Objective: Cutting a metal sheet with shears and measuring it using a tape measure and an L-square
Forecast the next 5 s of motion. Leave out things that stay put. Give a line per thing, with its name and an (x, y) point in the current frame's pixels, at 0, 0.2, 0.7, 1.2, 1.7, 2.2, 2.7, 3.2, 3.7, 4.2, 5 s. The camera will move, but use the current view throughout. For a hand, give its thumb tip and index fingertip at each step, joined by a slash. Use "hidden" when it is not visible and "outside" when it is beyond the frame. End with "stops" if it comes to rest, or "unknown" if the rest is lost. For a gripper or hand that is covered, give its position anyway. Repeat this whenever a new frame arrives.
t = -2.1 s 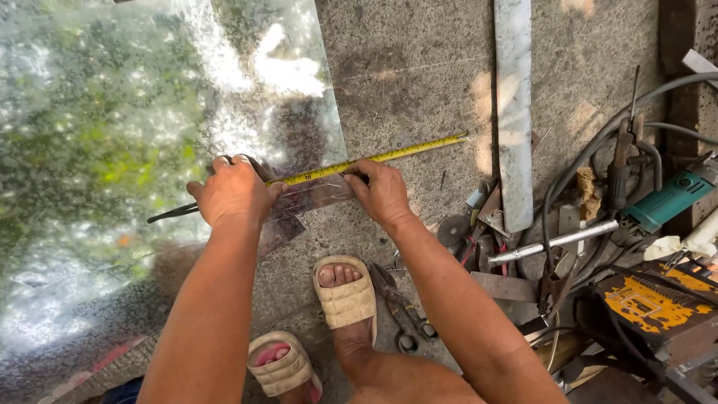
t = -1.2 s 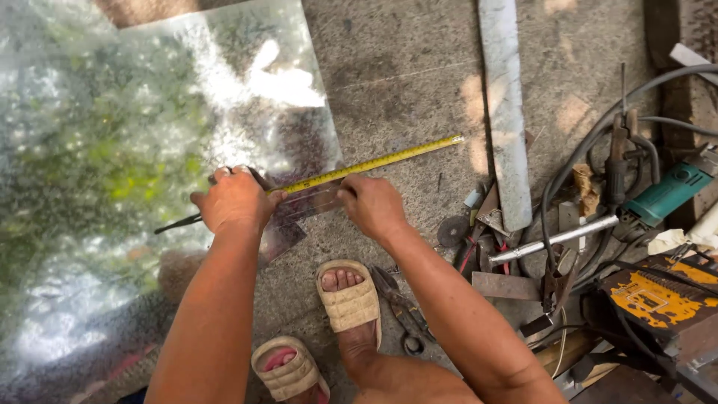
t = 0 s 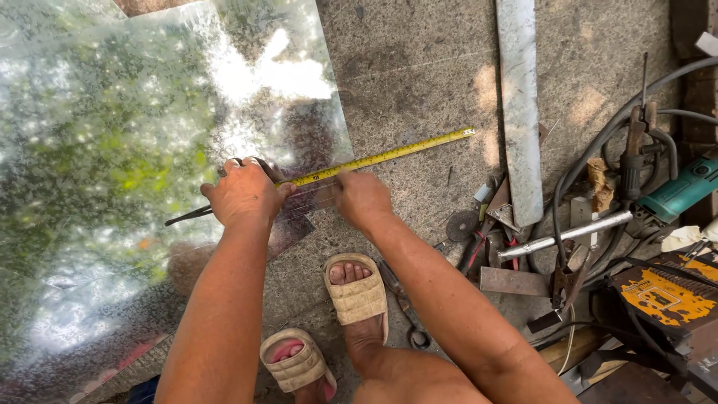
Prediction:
yellow tape measure: (321, 175) (324, 169) (324, 176) (321, 155) (276, 145) (288, 121) (299, 112) (301, 111) stops
notched galvanized metal sheet: (126, 166) (126, 166) (126, 166) (126, 166) (113, 182) (112, 215) stops
small dark metal scriber: (353, 173) (353, 172) (349, 177) (356, 178) hidden hidden hidden hidden hidden hidden (370, 86)
left hand: (292, 188)/(248, 172) (294, 189)/(250, 174) (294, 189)/(250, 172) (268, 170)/(260, 167) (200, 167)/(180, 123) (235, 138)/(222, 132) (256, 126)/(208, 100) (263, 123)/(210, 99) (262, 124)/(216, 103) stops
right hand: (334, 194)/(338, 196) (341, 188)/(343, 190) (341, 181)/(346, 180) (355, 185)/(358, 181) (357, 216)/(359, 182) (362, 110)/(365, 86) (364, 92)/(373, 84) stops

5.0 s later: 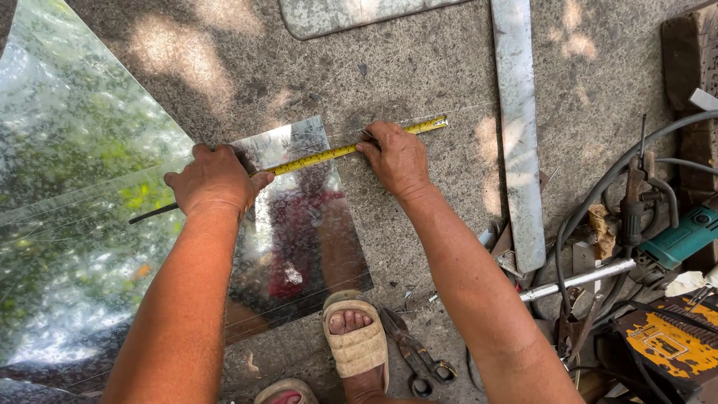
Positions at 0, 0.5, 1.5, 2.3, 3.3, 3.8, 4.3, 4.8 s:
small dark metal scriber: (370, 139) (361, 159) (346, 169) (347, 158) (344, 173) (338, 171) (327, 175) (336, 165)
left hand: (269, 177)/(222, 161) (270, 180)/(225, 163) (275, 180)/(228, 163) (275, 176)/(230, 160) (274, 182)/(231, 165) (276, 182)/(233, 166) stops
right hand: (360, 148)/(367, 137) (349, 158)/(347, 150) (335, 171)/(331, 166) (339, 166)/(335, 157) (330, 175)/(334, 172) (325, 178)/(327, 174) (321, 177)/(327, 177) (330, 179)/(331, 174)

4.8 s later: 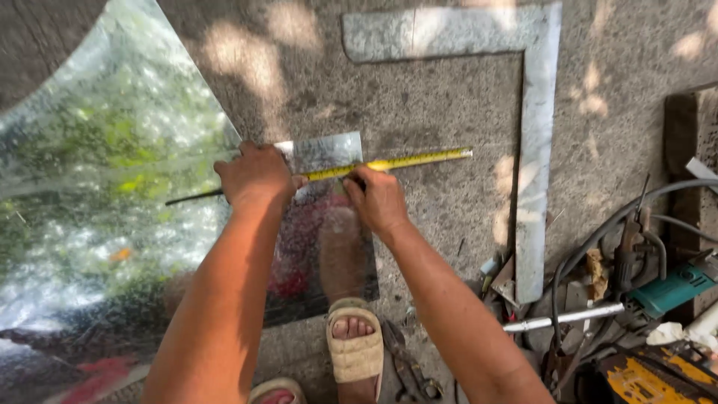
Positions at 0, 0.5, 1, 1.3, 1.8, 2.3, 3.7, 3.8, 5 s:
yellow tape measure: (330, 173) (332, 183) (327, 185) (327, 182) (324, 183) (258, 213) (209, 251) (209, 250) (220, 249)
small dark metal scriber: (357, 181) (356, 190) (347, 171) (357, 171) (373, 171) (387, 171) (130, 282) (130, 280) (143, 274)
left hand: (303, 186)/(263, 165) (303, 189)/(263, 167) (300, 188)/(264, 167) (296, 188)/(262, 168) (292, 187)/(262, 168) (54, 269)/(14, 268) (66, 289)/(15, 265) (66, 289)/(16, 266) (78, 279)/(33, 261)
right hand: (349, 193)/(351, 188) (346, 193)/(353, 193) (344, 185)/(353, 171) (345, 176)/(352, 160) (349, 171)/(349, 165) (377, 185)/(396, 170) (113, 288)/(122, 284) (113, 287)/(121, 284) (128, 278)/(139, 275)

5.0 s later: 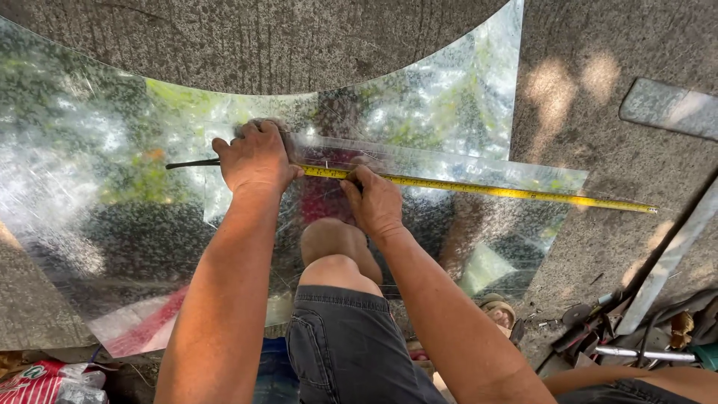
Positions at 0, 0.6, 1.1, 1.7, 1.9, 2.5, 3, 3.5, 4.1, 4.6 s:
small dark metal scriber: (357, 183) (347, 182) (338, 181) (340, 181) (340, 178) (342, 188) (341, 181) (333, 178) stops
left hand: (297, 168)/(265, 139) (296, 170)/(265, 137) (295, 159)/(268, 132) (283, 150)/(273, 138) (289, 162)/(274, 138) (290, 154)/(275, 139) (290, 156)/(277, 139) (283, 143)/(278, 138) (280, 137)/(280, 138) (278, 139)/(279, 138)
right hand: (345, 182)/(350, 182) (340, 186)/(349, 189) (328, 181)/(333, 180) (332, 184)/(335, 184) (332, 181)/(336, 182) (334, 183)/(338, 181) (333, 182)/(339, 181) (327, 184)/(331, 185) (324, 177)/(327, 176) (320, 175)/(326, 176)

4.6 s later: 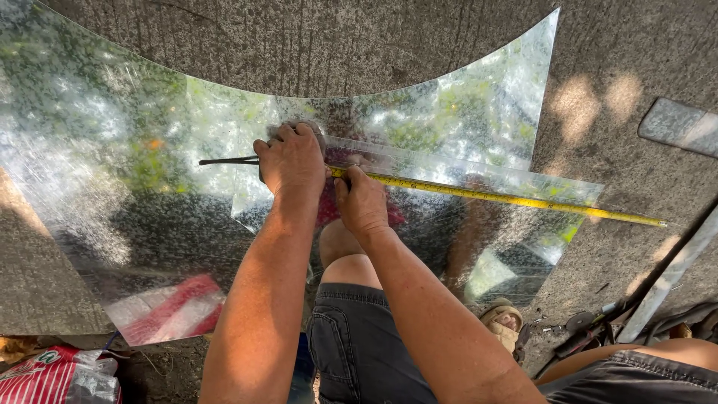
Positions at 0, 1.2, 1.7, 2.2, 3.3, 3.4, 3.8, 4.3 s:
yellow tape measure: (449, 190) (465, 183) (424, 194) (512, 165) (468, 217) (458, 216) (441, 214) (463, 207)
notched galvanized metal sheet: (328, 209) (328, 209) (328, 209) (384, 216) (416, 172) stops
left hand: (301, 143)/(300, 142) (300, 145)/(296, 145) (275, 289)/(254, 294) (334, 249)/(309, 256) (295, 242)/(283, 243) (279, 241)/(266, 244) (262, 238)/(258, 233) (272, 245)/(278, 228)
right hand: (337, 182)/(342, 183) (511, 258)/(510, 248) (659, 305)/(685, 282) (512, 277)/(543, 236) (624, 205)/(632, 195) (616, 205)/(626, 201) (604, 207)/(612, 202) (630, 208)/(633, 204)

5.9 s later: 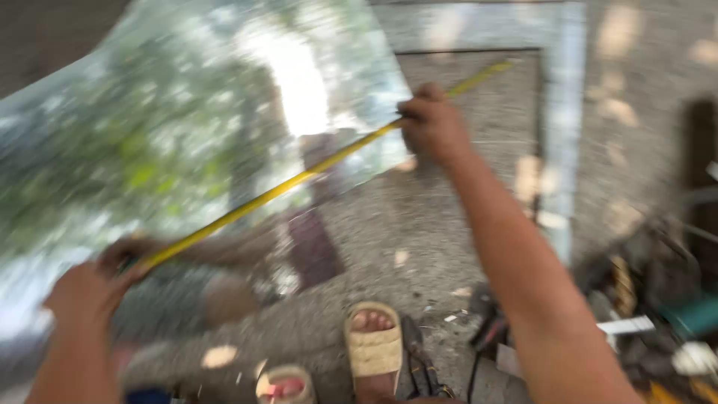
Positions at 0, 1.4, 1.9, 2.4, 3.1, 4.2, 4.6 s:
yellow tape measure: (292, 183) (303, 208) (319, 201) (296, 197) (340, 186) (360, 201) (371, 183)
notched galvanized metal sheet: (168, 180) (200, 182) stops
small dark metal scriber: hidden hidden hidden hidden (475, 111) (335, 211) (292, 243)
left hand: (147, 269)/(113, 294) (161, 283)/(144, 259) unknown
right hand: (408, 128)/(408, 111) (439, 133)/(442, 109) (445, 135)/(449, 124) (436, 125)/(432, 106) (473, 120)/(480, 108) (276, 266)/(283, 260) (281, 257)/(285, 247)

